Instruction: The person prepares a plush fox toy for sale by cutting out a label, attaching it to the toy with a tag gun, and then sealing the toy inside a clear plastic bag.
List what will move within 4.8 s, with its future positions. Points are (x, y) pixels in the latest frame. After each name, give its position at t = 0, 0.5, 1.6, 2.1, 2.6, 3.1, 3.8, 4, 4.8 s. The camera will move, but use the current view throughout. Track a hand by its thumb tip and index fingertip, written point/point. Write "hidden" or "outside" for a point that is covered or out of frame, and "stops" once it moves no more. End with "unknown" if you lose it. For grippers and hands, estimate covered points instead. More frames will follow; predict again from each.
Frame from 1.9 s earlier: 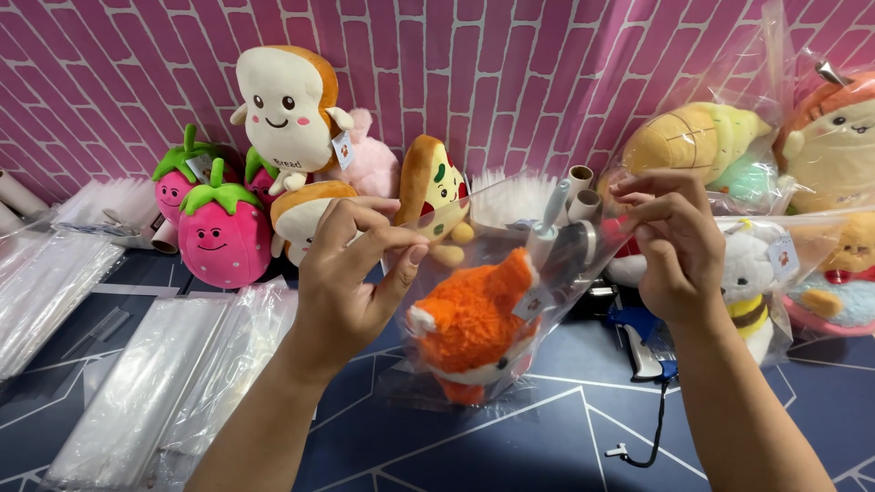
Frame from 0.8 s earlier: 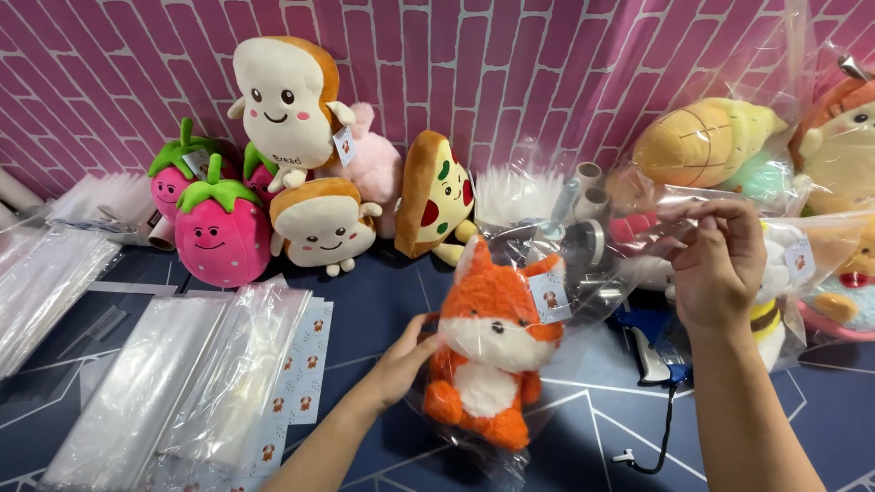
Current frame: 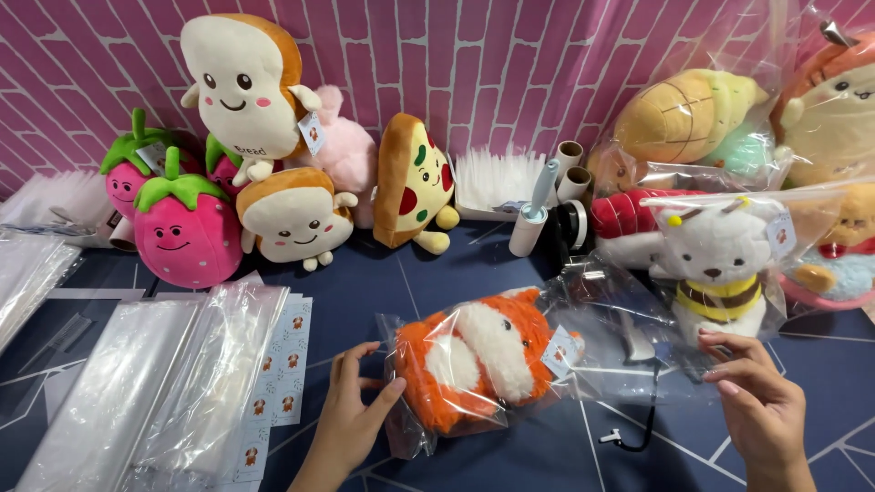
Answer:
orange plush fox toy: (474, 361) (475, 361) (441, 361) (442, 364) (443, 375) (438, 380) (444, 384) (444, 384) (444, 409)
clear plastic bag: (533, 355) (535, 355) (496, 366) (495, 371) (502, 382) (496, 387) (503, 387) (501, 385) (480, 372)
left hand: (400, 380)/(379, 345) (394, 388)/(393, 353) (365, 383)/(361, 335) (377, 404)/(370, 341) (389, 426)/(365, 343) (376, 392)/(353, 336) (341, 365)/(323, 336) (356, 335)/(350, 315) (397, 341)/(404, 361)
right hand: (721, 380)/(707, 379) (720, 381)/(712, 383) (558, 352)/(506, 317) (510, 403)/(500, 331) (496, 399)/(486, 360) (495, 411)/(488, 361) (656, 320)/(646, 315) (716, 369)/(709, 377) (526, 391)/(545, 396)

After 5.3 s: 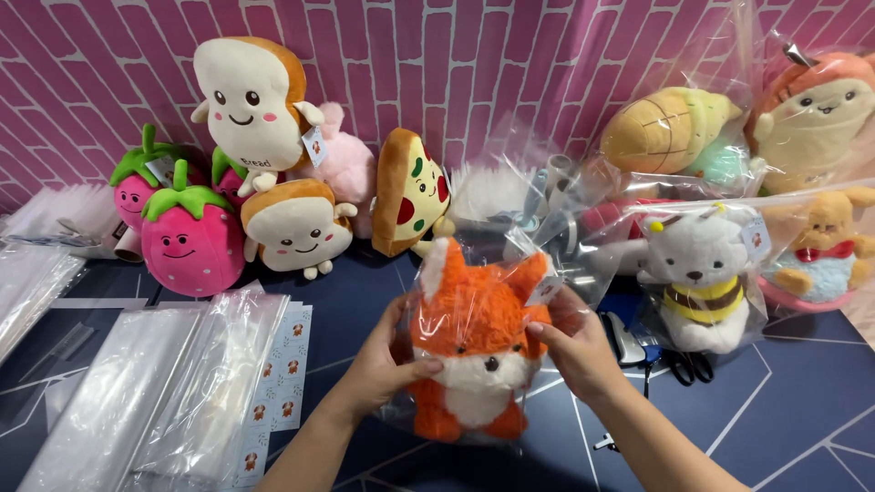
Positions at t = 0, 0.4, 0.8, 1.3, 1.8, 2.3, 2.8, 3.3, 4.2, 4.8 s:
orange plush fox toy: (473, 348) (470, 324) (474, 322) (473, 325) (471, 324) (470, 312) (486, 313) (500, 351) (486, 347) (462, 324)
clear plastic bag: (489, 301) (477, 268) (477, 274) (484, 279) (478, 284) (477, 271) (505, 263) (574, 302) (510, 295) (470, 275)
left hand: (439, 366)/(428, 303) (425, 309)/(417, 277) (404, 288)/(417, 291) (435, 381)/(414, 312) (441, 381)/(432, 324) (457, 379)/(442, 329) (453, 392)/(435, 308) (431, 371)/(450, 310) (453, 333)/(448, 289) (406, 288)/(411, 294)
right hand: (528, 328)/(531, 305) (514, 309)/(515, 267) (506, 331)/(505, 287) (526, 374)/(520, 328) (514, 362)/(506, 335) (500, 364)/(505, 349) (501, 378)/(493, 347) (508, 378)/(497, 342) (552, 334)/(533, 274) (543, 282)/(536, 269)

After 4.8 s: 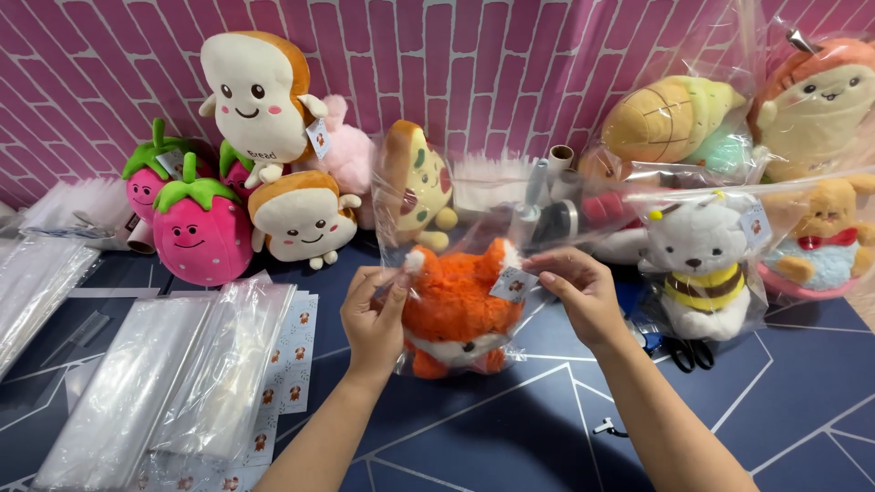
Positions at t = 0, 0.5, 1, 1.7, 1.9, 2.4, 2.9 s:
orange plush fox toy: (459, 312) (460, 310) (457, 310) (455, 300) (442, 297) stops
clear plastic bag: (468, 264) (464, 259) (459, 277) (457, 256) (447, 247) stops
left hand: (404, 276)/(409, 282) (383, 238)/(386, 239) (365, 225)/(362, 224) (330, 158)/(340, 151) (314, 144)/(325, 142) (313, 176)/(291, 133) (331, 193)/(331, 174)
right hand: (540, 270)/(534, 258) (560, 217)/(552, 220) (587, 206)/(572, 211) (613, 162)/(590, 164) (639, 142)/(609, 151) (611, 163)/(636, 150) (600, 157)/(597, 147)

